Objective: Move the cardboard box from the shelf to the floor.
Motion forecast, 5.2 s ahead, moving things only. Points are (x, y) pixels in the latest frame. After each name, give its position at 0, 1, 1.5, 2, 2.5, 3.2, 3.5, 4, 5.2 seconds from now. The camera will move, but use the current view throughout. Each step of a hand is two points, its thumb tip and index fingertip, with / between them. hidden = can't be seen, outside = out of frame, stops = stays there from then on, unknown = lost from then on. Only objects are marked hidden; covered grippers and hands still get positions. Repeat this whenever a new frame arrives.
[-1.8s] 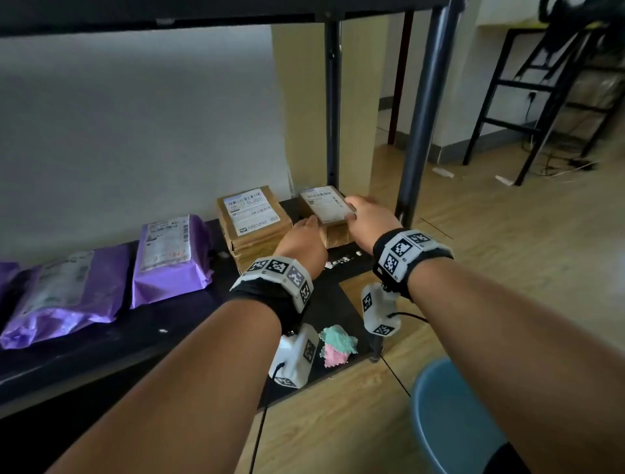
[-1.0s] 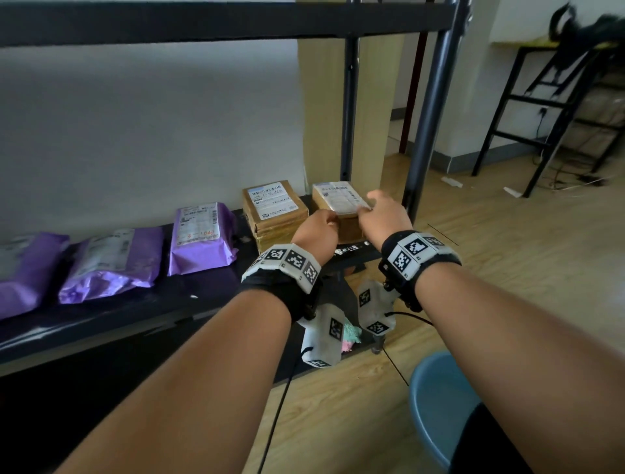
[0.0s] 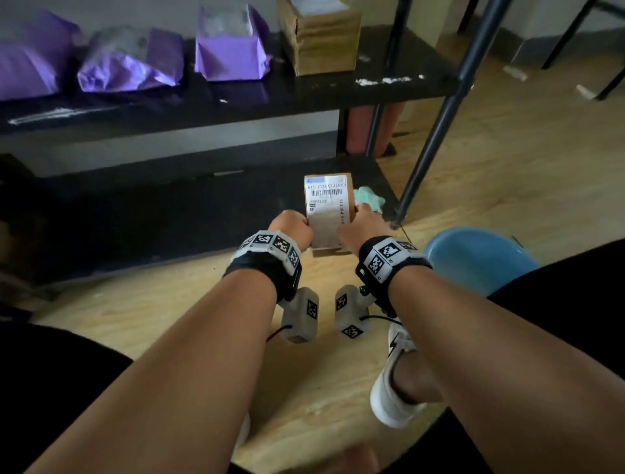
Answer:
small narrow cardboard box: (329, 211) (313, 262) stops
larger brown cardboard box: (320, 34) (320, 34) (320, 34) (320, 34) (318, 29) (315, 8) (309, 3) (302, 153) (268, 269)
left hand: (306, 235)/(314, 243) (301, 276)/(302, 273) (290, 239)/(292, 232) (282, 96)/(291, 91) (288, 11)/(286, 4) (293, 10)/(291, 26) (297, 38)/(288, 32) (293, 192)/(277, 174) (255, 290)/(250, 290)
right hand: (346, 228)/(353, 213) (326, 273)/(325, 266) (338, 239)/(338, 213) (352, 123)/(358, 96) outside (335, 4)/(343, 11) (337, 21)/outside (328, 155)/(355, 130) (276, 273)/(281, 276)

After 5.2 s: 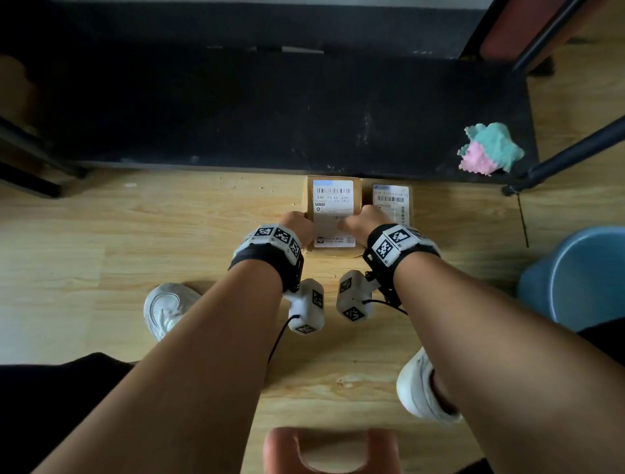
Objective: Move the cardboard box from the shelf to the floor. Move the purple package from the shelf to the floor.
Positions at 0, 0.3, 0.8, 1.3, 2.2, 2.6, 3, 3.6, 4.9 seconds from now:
larger brown cardboard box: (333, 213) (332, 214) (333, 229) stops
boxy purple package: outside outside outside outside outside outside (260, 42) (260, 196) (261, 234)
left hand: (311, 235)/(304, 231) (304, 224)/(303, 222) (285, 141)/(297, 124) outside outside outside (185, 112)/(194, 94) (230, 218)/(231, 208) (119, 103)/(147, 82)
right hand: (342, 221)/(346, 225) (344, 214)/(347, 218) (366, 157)/(366, 135) outside outside outside (295, 69)/(310, 20) (278, 208)/(282, 198) (251, 109)/(238, 100)

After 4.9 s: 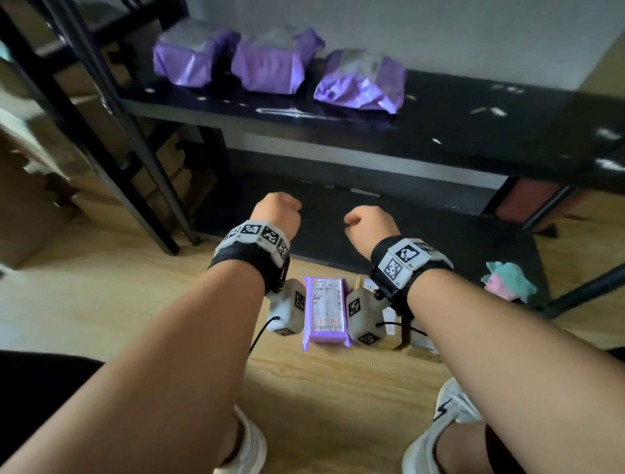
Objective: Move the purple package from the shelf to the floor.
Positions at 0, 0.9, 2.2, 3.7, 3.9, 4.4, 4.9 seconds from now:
wide purple package: (360, 80) (363, 77) (284, 213) (281, 295) stops
left hand: (285, 211)/(298, 203) (327, 76)/(323, 81) (256, 242)/(262, 244) (247, 288)/(248, 276) (241, 264)/(244, 250) (233, 160)/(233, 146) (232, 64)/(232, 55)
right hand: (352, 225)/(343, 219) (386, 92)/(397, 99) (322, 244)/(326, 227) (307, 286)/(308, 287) (308, 266)/(306, 271) (314, 173)/(300, 169) (310, 57)/(304, 62)

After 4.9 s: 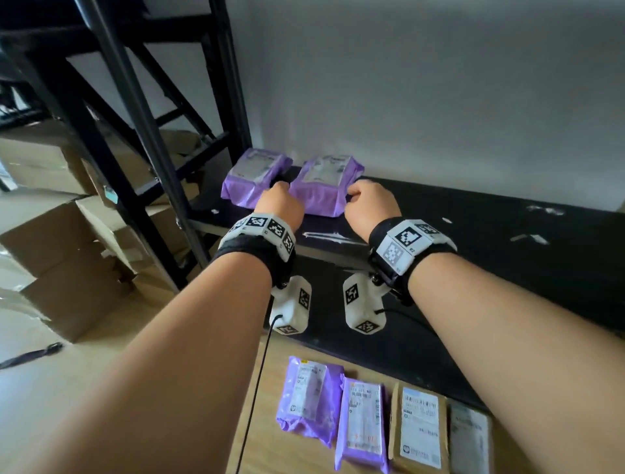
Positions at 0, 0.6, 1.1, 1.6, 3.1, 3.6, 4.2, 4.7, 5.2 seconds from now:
purple package with white label: (325, 183) (323, 177) (272, 184) (228, 288) (252, 382) stops
purple package with white label: (254, 176) (254, 176) (254, 176) (254, 176) (254, 176) (254, 176) (255, 174) (244, 161) (205, 213)
left hand: (287, 201)/(286, 189) (291, 189)/(292, 191) (248, 231)/(257, 218) (209, 323)/(214, 318) (210, 358)/(215, 343) (192, 223)/(203, 227) (225, 180)/(217, 173) (219, 180)/(223, 179) (188, 259)/(196, 253)
right hand: (355, 199)/(349, 199) (345, 180)/(340, 186) (298, 212)/(300, 202) (259, 318)/(255, 309) (266, 351)/(268, 341) (255, 225)/(246, 227) (265, 180)/(273, 187) (255, 171)/(258, 171) (228, 244)/(231, 228)

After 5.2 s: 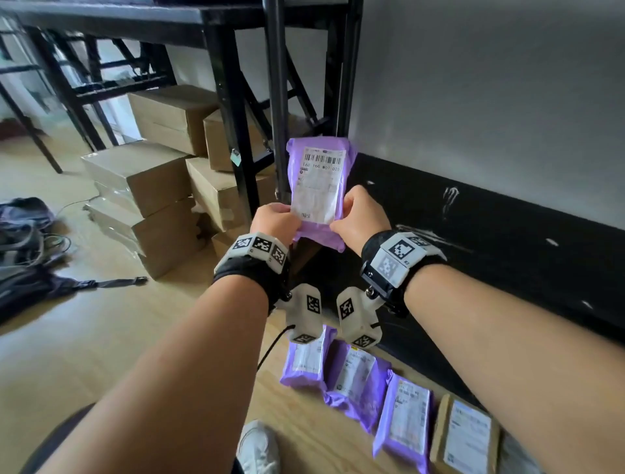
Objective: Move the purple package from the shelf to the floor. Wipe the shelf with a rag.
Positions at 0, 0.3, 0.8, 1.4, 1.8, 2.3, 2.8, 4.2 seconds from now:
purple package with white label: (319, 189) (295, 249) (272, 324) (262, 345) (262, 345) (262, 345) hidden hidden
left hand: (296, 227)/(305, 223) (272, 284)/(278, 278) (259, 349)/(261, 346) (248, 364)/(251, 356) (256, 355)/(257, 341) (354, 324)/(353, 305) (478, 299)/(484, 286) outside
right hand: (334, 220)/(340, 207) (310, 278)/(313, 268) (294, 340)/(289, 330) (287, 359)/(280, 353) (307, 349)/(301, 340) (400, 339)/(390, 325) (566, 355)/(548, 337) outside

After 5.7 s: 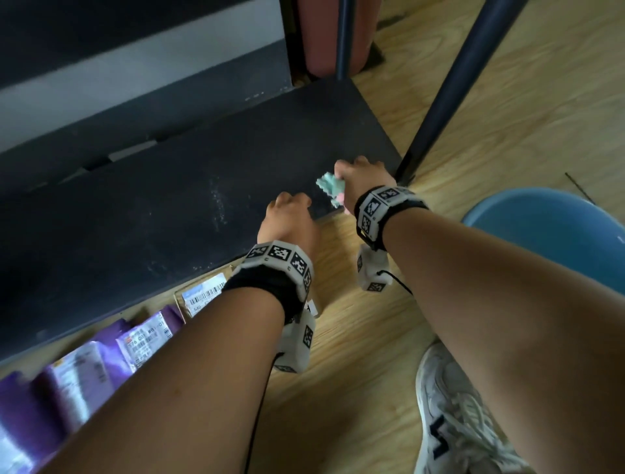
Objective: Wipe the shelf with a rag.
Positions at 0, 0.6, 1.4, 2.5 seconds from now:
green and pink rag: (333, 189) (364, 146) outside outside
left hand: (298, 217)/(307, 196) (273, 177)/(280, 129) unknown
right hand: (343, 197)/(342, 177) (368, 154)/(385, 129) unknown

